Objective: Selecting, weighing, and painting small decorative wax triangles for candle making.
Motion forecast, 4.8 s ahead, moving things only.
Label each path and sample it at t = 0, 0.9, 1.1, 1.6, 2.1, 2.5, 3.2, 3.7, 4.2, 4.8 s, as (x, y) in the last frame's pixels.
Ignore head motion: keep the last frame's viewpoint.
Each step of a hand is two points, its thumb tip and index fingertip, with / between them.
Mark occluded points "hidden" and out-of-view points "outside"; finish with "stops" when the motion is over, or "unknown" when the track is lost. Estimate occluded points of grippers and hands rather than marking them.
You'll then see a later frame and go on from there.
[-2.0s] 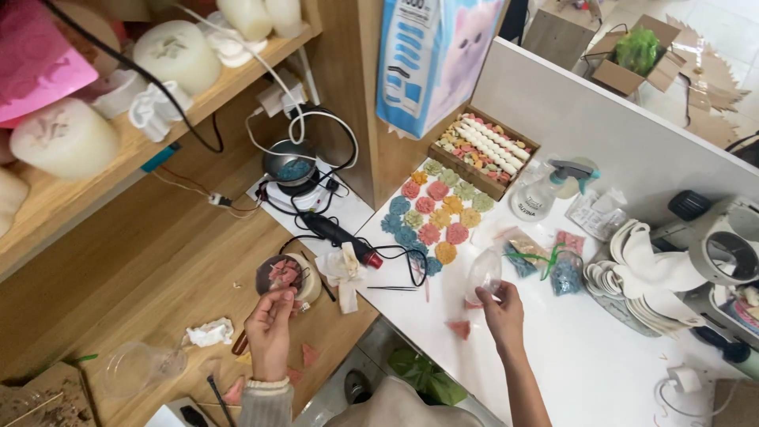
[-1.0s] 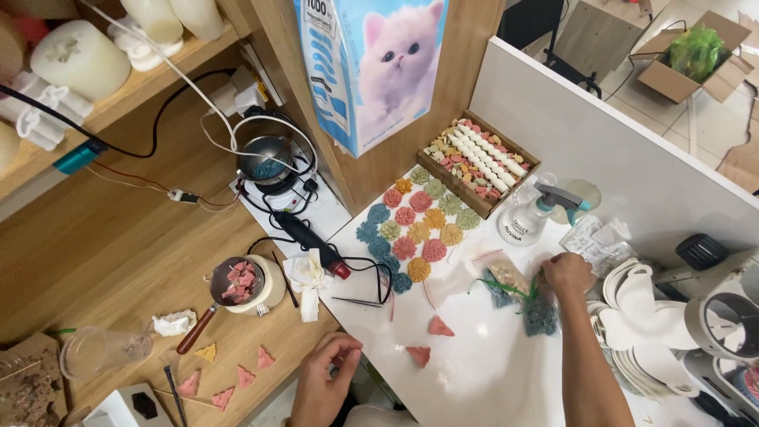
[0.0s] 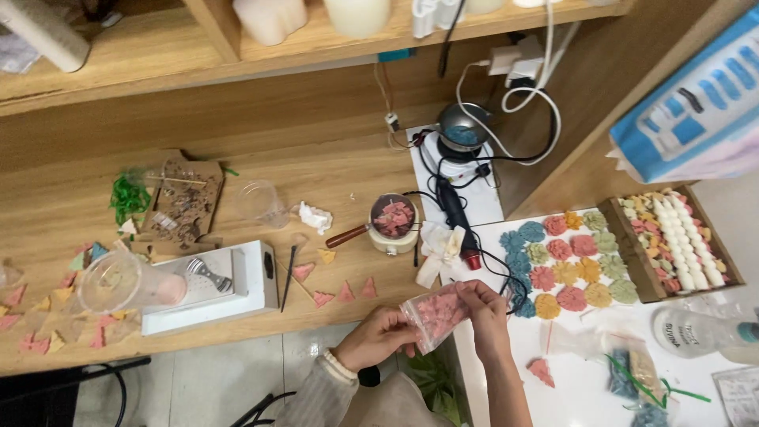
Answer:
clear bag of pink wax pieces: (436, 316) (391, 312) (442, 319) (575, 325) (567, 333) stops
left hand: (418, 334)/(425, 338) (391, 308)/(391, 320) (412, 322)/(418, 322) (383, 304)/(390, 306) (249, 357)/(303, 339) (184, 352)/(217, 335) (144, 380)/(159, 367) outside/(3, 272) (24, 241)/(44, 234) outside/(11, 382)
right hand: (462, 283)/(452, 291) (384, 325)/(395, 318) (464, 329)/(461, 303) (551, 331)/(583, 306) (417, 319)/(421, 283) (353, 304)/(362, 266) (290, 293)/(286, 291) (266, 239)/(260, 238) (228, 268)/(227, 259) (326, 306)/(334, 294)

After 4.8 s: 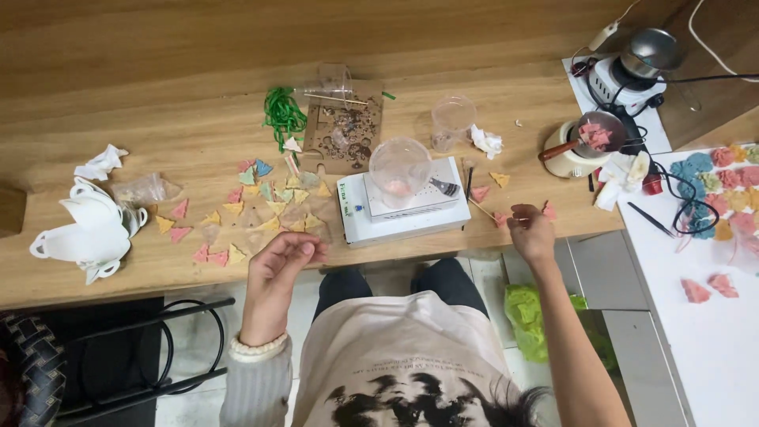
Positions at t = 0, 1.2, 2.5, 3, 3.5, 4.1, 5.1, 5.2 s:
pink wax triangle: (479, 193) (419, 226) (357, 236) (314, 265) (323, 255) (400, 218) stops
long wooden skewer: (482, 209) (482, 209) (482, 209) (470, 211) (504, 189) (523, 234) (503, 245) (501, 248)
left hand: (310, 246)/(317, 241) (355, 212)/(398, 192) (332, 228)/(361, 202) (286, 255)/(310, 231) (291, 243)/(318, 220) (393, 235)/(403, 190) (397, 248)/(399, 195) (396, 247)/(397, 192)
right hand: (510, 218)/(515, 209) (435, 254)/(430, 199) (524, 220)/(529, 211) (484, 218)/(487, 216) (515, 194)/(521, 197) (458, 219)/(454, 210) (435, 224)/(431, 217) (434, 229)/(430, 221)

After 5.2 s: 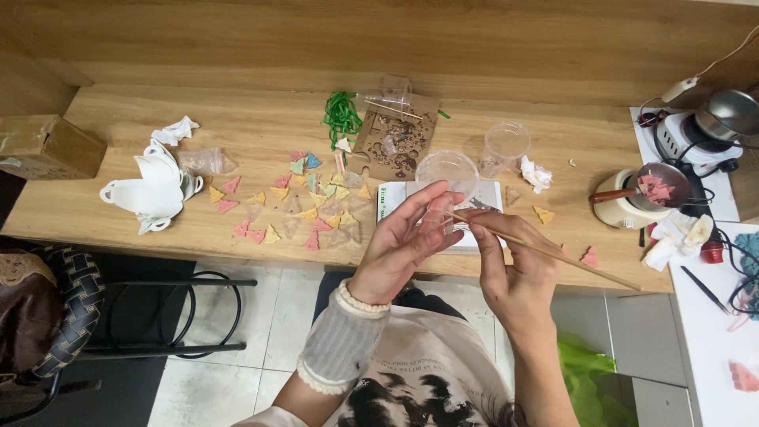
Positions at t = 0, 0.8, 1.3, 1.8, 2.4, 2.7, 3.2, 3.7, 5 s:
long wooden skewer: (547, 251) (528, 259) (524, 261) (538, 248) (526, 265) (532, 260) (526, 265) (529, 263) (522, 269)
left hand: (437, 234)/(445, 185) (416, 215)/(446, 184) (416, 216)/(443, 181) (420, 219)/(445, 183) (408, 217)/(451, 182) stops
right hand: (478, 224)/(475, 216) (467, 222)/(467, 211) (465, 223)/(463, 213) (473, 218)/(473, 212) (463, 226)/(464, 216) stops

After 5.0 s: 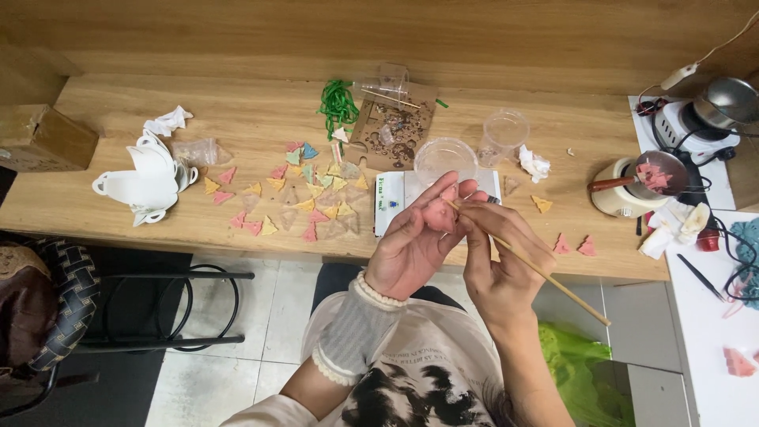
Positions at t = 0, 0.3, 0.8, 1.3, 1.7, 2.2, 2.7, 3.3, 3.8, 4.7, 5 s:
long wooden skewer: (527, 262) (539, 259) (525, 273) (518, 280) (522, 269) (526, 252) (536, 247) (537, 248) (538, 229) (544, 230) (561, 236)
left hand: (414, 210)/(454, 174) (411, 209)/(450, 172) (416, 213)/(459, 177) (412, 211)/(454, 174) (412, 211)/(453, 176) (412, 213)/(452, 175) (419, 221)/(455, 179) (412, 220)/(450, 176) (424, 226)/(454, 183) (431, 222)/(453, 177) (432, 216)/(445, 172)
right hand: (469, 217)/(469, 209) (465, 219)/(466, 211) (463, 227)/(462, 220) (449, 236)/(448, 227) (458, 226)/(458, 217) (453, 229)/(454, 218) (458, 233)/(458, 223) (457, 236)/(456, 223) (468, 237)/(466, 227) (474, 232)/(469, 225) (481, 223)/(477, 217)

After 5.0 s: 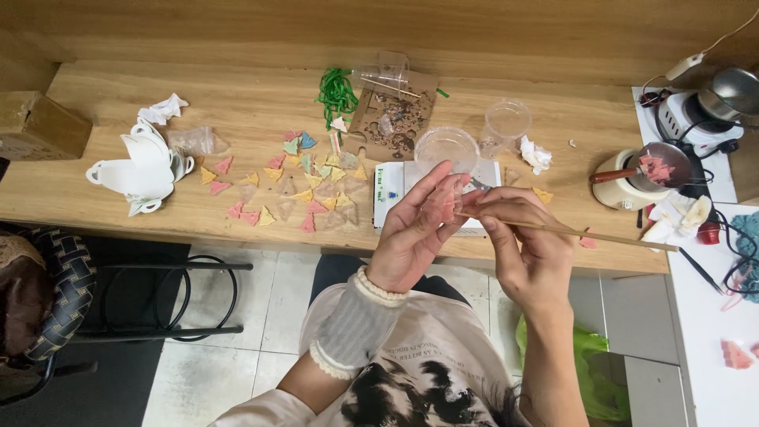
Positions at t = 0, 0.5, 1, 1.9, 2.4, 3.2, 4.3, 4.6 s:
pink wax triangle: (441, 202) (433, 203) (438, 200) (435, 203) (435, 204) (432, 205) (429, 198) (410, 192)
long wooden skewer: (566, 230) (554, 227) (559, 224) (548, 223) (552, 220) (540, 231) (567, 221) (593, 161)
left hand: (434, 209)/(447, 164) (435, 207)/(441, 162) (430, 204)/(443, 162) (435, 208)/(443, 162) (436, 210)/(442, 164) (432, 210)/(438, 164) (414, 202)/(433, 167) (391, 192)/(411, 166)
right hand: (483, 216)/(480, 211) (474, 211)/(470, 206) (483, 202)/(476, 195) (474, 203)/(469, 200) (478, 207)/(470, 205) (468, 211)/(463, 209) (491, 202)/(487, 199) (556, 181)/(536, 202)

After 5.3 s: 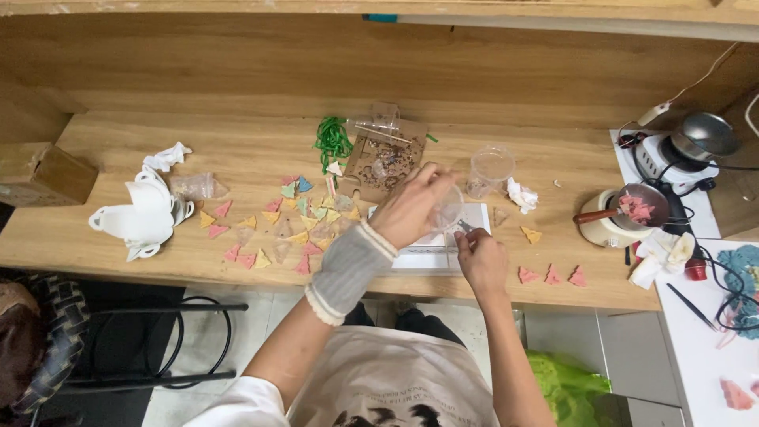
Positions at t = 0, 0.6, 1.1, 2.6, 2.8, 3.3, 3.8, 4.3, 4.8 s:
pink wax triangle: (413, 206) (427, 183) (422, 186) (403, 187) (404, 189) (422, 190) (416, 192) (416, 194) (414, 186)
thin black paintbrush: hidden hidden hidden (485, 256) (508, 247) (561, 176) (472, 201) (474, 204) (468, 206)
short metal fork: (465, 227) (481, 234) (478, 219) (458, 233) (458, 233) (458, 233) (458, 233) (458, 233) hidden
left hand: (443, 206)/(458, 158) (432, 209)/(426, 159) (431, 212)/(427, 161) (388, 181)/(399, 166) (387, 181)/(403, 169) (400, 167)/(422, 177) (396, 181)/(417, 168) (406, 184)/(418, 171) (404, 169)/(425, 177)
right hand: (458, 234)/(467, 241) (474, 230)/(489, 247) (494, 225)/(489, 245) (482, 245)/(491, 247) (509, 239)/(515, 243) (560, 208)/(546, 188) (462, 195)/(448, 193) (457, 197)/(451, 194) (451, 202)/(450, 196)

